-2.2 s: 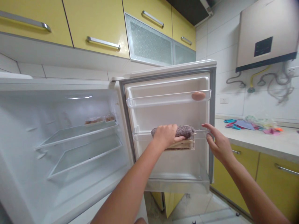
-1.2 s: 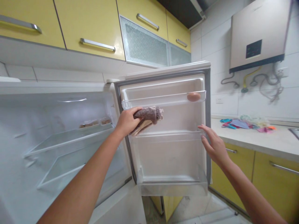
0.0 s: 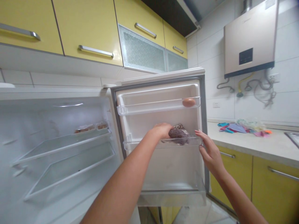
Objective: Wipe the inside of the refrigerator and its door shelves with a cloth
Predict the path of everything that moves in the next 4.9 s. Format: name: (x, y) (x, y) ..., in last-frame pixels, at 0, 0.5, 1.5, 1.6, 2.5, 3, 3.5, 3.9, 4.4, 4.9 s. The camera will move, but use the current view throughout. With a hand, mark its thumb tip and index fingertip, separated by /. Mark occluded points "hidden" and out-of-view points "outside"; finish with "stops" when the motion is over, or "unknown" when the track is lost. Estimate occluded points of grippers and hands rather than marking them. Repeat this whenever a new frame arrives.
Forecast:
brown and beige patterned cloth: (178, 134) (145, 133) (174, 124) (182, 124) (138, 128) (150, 137) (147, 150) (187, 148) (174, 145) (99, 124)
left hand: (173, 139)/(173, 136) (138, 134)/(137, 132) (176, 124)/(169, 127) (185, 123)/(178, 125) (136, 131)/(131, 132) (136, 135)/(146, 127) (140, 151)/(144, 143) (181, 151)/(179, 141) (170, 148)/(169, 135) (93, 124)/(94, 125)
right hand: (201, 146)/(195, 134) (200, 147)/(195, 135) (196, 149)/(193, 137) (196, 149)/(193, 137) (196, 147)/(193, 138) (193, 148)/(192, 138) (192, 147)/(191, 138) (199, 148)/(196, 135) (199, 144)/(196, 134) (196, 110)/(199, 95)

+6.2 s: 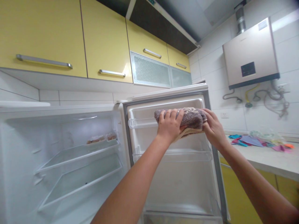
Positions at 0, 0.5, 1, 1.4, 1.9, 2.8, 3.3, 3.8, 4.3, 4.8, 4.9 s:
brown and beige patterned cloth: (187, 120) (156, 126) (138, 129) (156, 123) (157, 125) (171, 122) (147, 121) (184, 116) (174, 118) (130, 115) (137, 115)
left hand: (186, 125)/(183, 110) (154, 127)/(150, 115) (137, 128)/(131, 115) (133, 124)/(134, 121) (132, 123)/(134, 122) (132, 124)/(134, 123) (131, 122)/(133, 124) (132, 125)/(132, 123) (131, 125)/(132, 123) (132, 126)/(133, 120) (131, 126)/(132, 123)
right hand: (203, 122)/(198, 111) (171, 123)/(165, 110) (145, 125)/(140, 116) (168, 117)/(162, 113) (157, 131)/(158, 117) (162, 134)/(154, 132) (139, 135)/(126, 140) (184, 127)/(172, 125) (174, 122)/(165, 114) (134, 113)/(126, 107) (140, 115)/(133, 111)

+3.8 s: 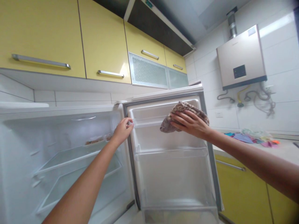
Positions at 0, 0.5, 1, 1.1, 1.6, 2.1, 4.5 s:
brown and beige patterned cloth: (182, 116) (173, 117) (130, 115) (137, 115) (159, 116) (174, 113) outside
left hand: (133, 124)/(133, 123) (132, 124)/(133, 123) (132, 125)/(133, 120) (132, 125)/(133, 123) (132, 126)/(134, 123) (133, 125)/(134, 122) outside/(89, 223)
right hand: (182, 125)/(172, 124) (173, 121)/(165, 114) (135, 113)/(126, 107) (141, 115)/(134, 111) (155, 113)/(153, 113) (177, 110)/(170, 110) (115, 197)/(103, 209)

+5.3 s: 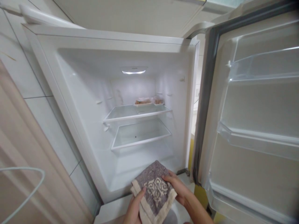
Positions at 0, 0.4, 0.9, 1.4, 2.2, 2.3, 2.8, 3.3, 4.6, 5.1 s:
brown and beige patterned cloth: (154, 190) (150, 162) (152, 165) (132, 168) (166, 161) (166, 161) (163, 161) (132, 165) (143, 168) (137, 158)
left hand: (147, 188)/(147, 182) (141, 162)/(138, 157) (129, 172)/(131, 168) (124, 172)/(124, 168) (130, 173)/(131, 169) (130, 172)/(131, 167) (128, 172)/(131, 167) (126, 171)/(128, 166) stops
right hand: (162, 178)/(159, 171) (161, 156)/(161, 151) (146, 166)/(148, 158) (120, 179)/(122, 167) (159, 161)/(161, 155) (159, 160)/(161, 155) (155, 160)/(157, 155) (120, 177)/(121, 165) (133, 178)/(134, 168) (130, 162)/(131, 155)

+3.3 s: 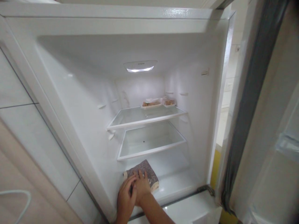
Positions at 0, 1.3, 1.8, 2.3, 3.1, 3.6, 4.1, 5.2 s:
brown and beige patterned cloth: (142, 177) (155, 182) (147, 168) (146, 166) (144, 164) (181, 173) (167, 146) (175, 164)
left hand: (134, 185)/(137, 178) (134, 184)/(136, 176) (136, 184)/(135, 176) (138, 187)/(142, 176) (134, 188)/(140, 185) (132, 187)/(137, 186) (133, 188)/(139, 183) (132, 186)/(137, 186)
right hand: (128, 192)/(130, 176) (144, 196)/(144, 181) (140, 172)/(140, 163) unknown

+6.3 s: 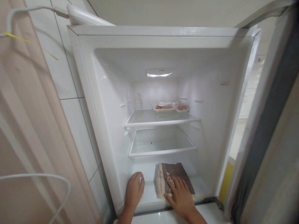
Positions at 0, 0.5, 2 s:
brown and beige patterned cloth: (173, 180) (190, 182) (180, 183)
left hand: (141, 178)/(144, 176) (141, 179)/(144, 181) (142, 182)/(145, 185)
right hand: (166, 195)/(167, 181) (195, 201)/(185, 181) (181, 198)/(174, 180)

